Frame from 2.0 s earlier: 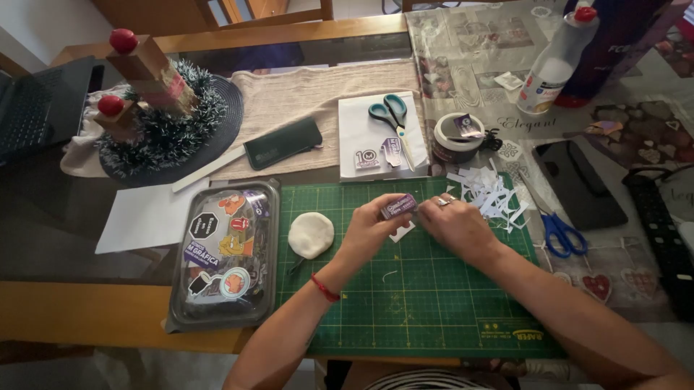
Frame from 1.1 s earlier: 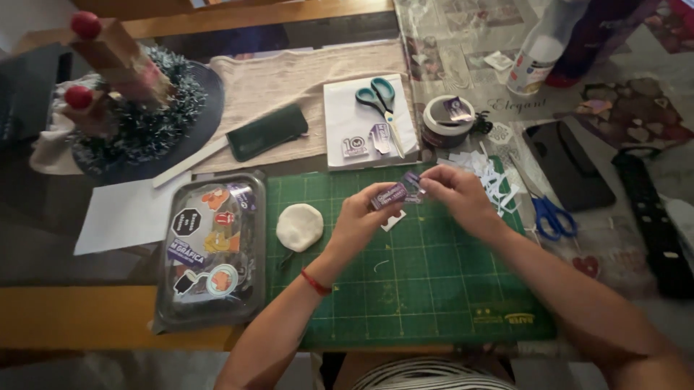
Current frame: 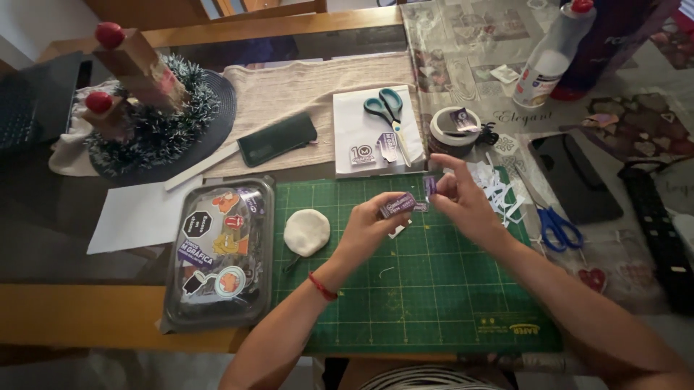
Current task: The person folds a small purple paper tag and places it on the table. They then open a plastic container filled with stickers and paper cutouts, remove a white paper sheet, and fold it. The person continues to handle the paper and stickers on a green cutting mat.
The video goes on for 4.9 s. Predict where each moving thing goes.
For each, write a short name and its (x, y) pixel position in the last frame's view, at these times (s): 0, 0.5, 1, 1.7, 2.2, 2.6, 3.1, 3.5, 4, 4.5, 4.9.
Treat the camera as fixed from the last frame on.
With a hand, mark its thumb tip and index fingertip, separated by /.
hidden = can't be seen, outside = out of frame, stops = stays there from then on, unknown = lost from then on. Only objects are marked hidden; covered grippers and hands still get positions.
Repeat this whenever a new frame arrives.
small purple sticker: (420, 207) (420, 207) (420, 207) hidden hidden hidden hidden hidden hidden (430, 181) (422, 181)
right hand: (433, 202)/(432, 162) (441, 186)/(437, 170) (441, 186)/(444, 164) (411, 202)/(411, 185) (424, 205)/(408, 198) (422, 209)/(412, 201) (420, 213)/(410, 207) (423, 212)/(411, 201) (424, 199)/(421, 197) (438, 180)/(434, 171) (436, 185)/(429, 171)

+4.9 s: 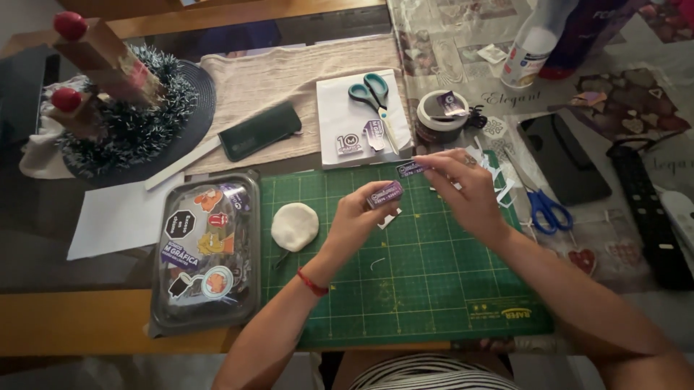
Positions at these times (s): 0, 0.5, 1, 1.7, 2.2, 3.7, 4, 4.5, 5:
small purple sticker with white back: (388, 219) (388, 219) (388, 219) (388, 219) (388, 219) (388, 219) (389, 216) (401, 195) (413, 172)
right hand: (424, 172)/(416, 158) (403, 196)/(394, 188) (409, 202)/(397, 187) (392, 223)/(401, 211) (409, 196)/(409, 193) (416, 185)/(401, 164) (396, 227)/(394, 209) (396, 216)/(400, 209) (420, 182)/(423, 178)

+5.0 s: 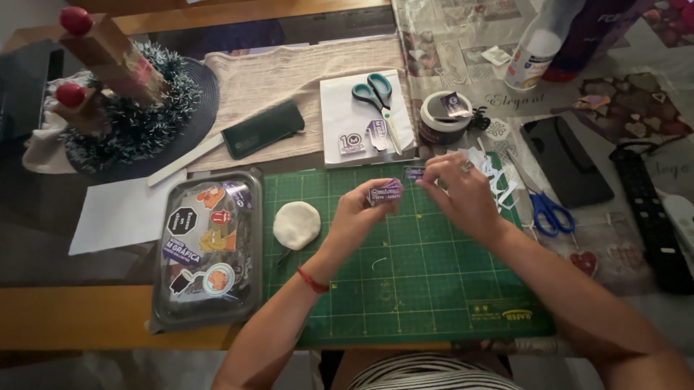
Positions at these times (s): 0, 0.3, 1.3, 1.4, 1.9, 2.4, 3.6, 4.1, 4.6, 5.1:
stack of small purple stickers: (385, 193) (386, 194) (387, 205) (387, 205) (390, 207) (392, 204) (385, 195) stops
small purple sticker with white back: (415, 173) (416, 177) (391, 204) (391, 204) (397, 206) (398, 203) (419, 258) (420, 260) (416, 258) (417, 234)
left hand: (394, 207)/(396, 182) (396, 208)/(399, 182) (404, 216)/(410, 198) (404, 216)/(410, 198) (406, 221)/(411, 201) (406, 216)/(408, 196) (397, 212)/(401, 187) stops
right hand: (422, 183)/(425, 179) (417, 184)/(419, 171) (400, 206)/(396, 193) (401, 207)/(397, 194) (403, 203)/(400, 197) (410, 207)/(406, 191) (437, 269)/(417, 239) (434, 264)/(422, 251) (424, 269)/(421, 251) (423, 242)/(411, 234)

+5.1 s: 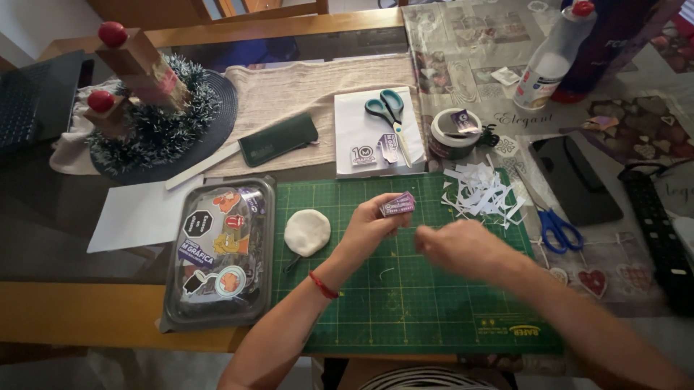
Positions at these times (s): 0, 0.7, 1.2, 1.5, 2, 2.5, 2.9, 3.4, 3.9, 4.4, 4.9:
stack of small purple stickers: (397, 205) (397, 208) (401, 210) (402, 210) (404, 217) (405, 223) (411, 217) (410, 212) stops
small purple sticker with white back: (426, 243) (429, 202) (424, 207) (427, 207) hidden hidden hidden hidden hidden hidden hidden
left hand: (408, 221)/(411, 198) (409, 223)/(414, 200) (410, 224)/(415, 202) (413, 225)/(415, 202) (412, 232)/(421, 208) (424, 236)/(426, 219) (420, 229)/(426, 212) (407, 223)/(406, 206) (404, 225)/(402, 189) (417, 234)/(405, 191) (402, 226)/(406, 192)
right hand: (431, 253)/(419, 244) (431, 214)/(428, 194) (434, 208)/(429, 202) (432, 207)/(434, 201) (423, 215)/(415, 211) (411, 225)/(414, 214) (415, 222)/(417, 210) (412, 221)/(410, 202) (409, 219)/(406, 204) (409, 222)/(408, 203) (411, 218)/(406, 193)

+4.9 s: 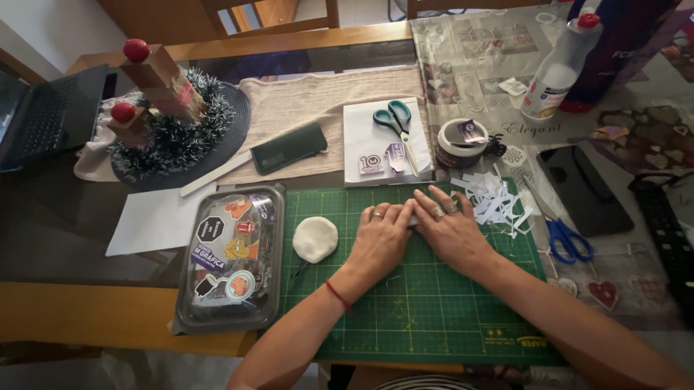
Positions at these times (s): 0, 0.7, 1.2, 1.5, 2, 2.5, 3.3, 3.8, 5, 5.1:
stack of small purple stickers: (413, 220) (401, 212) (403, 215) (402, 215) (399, 215) (397, 214) (408, 221) (405, 223) stops
left hand: (409, 235)/(412, 201) (393, 225)/(392, 206) (395, 227)/(393, 207) (395, 229)/(393, 208) (395, 227)/(392, 209) (396, 226)/(393, 209) (401, 229)/(402, 217) (409, 228)/(404, 210) (405, 237)/(401, 224) (409, 236)/(401, 226)
right hand: (417, 227)/(411, 202) (407, 238)/(418, 198) (399, 247)/(412, 206) (401, 243)/(414, 200) (399, 246)/(400, 205) (398, 249)/(400, 206) (414, 226)/(408, 210) (415, 226)/(409, 214) stops

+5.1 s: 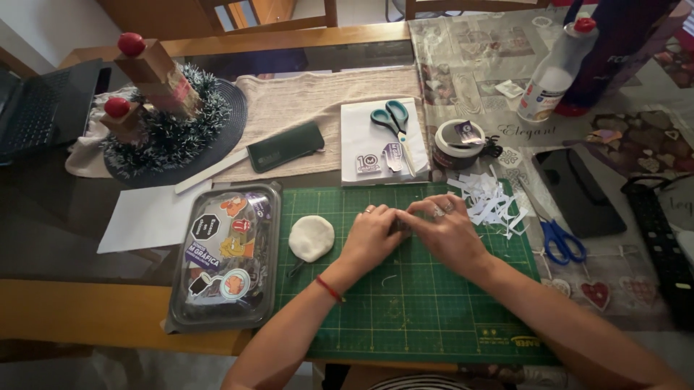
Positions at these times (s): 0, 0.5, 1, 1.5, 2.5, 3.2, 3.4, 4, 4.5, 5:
left hand: (406, 235)/(398, 224) (405, 234)/(404, 223) (396, 228)/(393, 222) (410, 233)/(410, 224) (407, 222)/(409, 221) (409, 226)/(411, 223) (409, 224)/(412, 221) (403, 234)/(406, 218) (396, 231)/(399, 216) (396, 238)/(394, 218)
right hand: (413, 225)/(403, 216) (410, 226)/(404, 213) (421, 224)/(412, 207) (417, 234)/(415, 221) (415, 211)/(409, 203) (407, 222)/(411, 220) (414, 218)/(414, 218) (407, 228)/(402, 210) (414, 233)/(413, 216) (401, 249)/(403, 210)

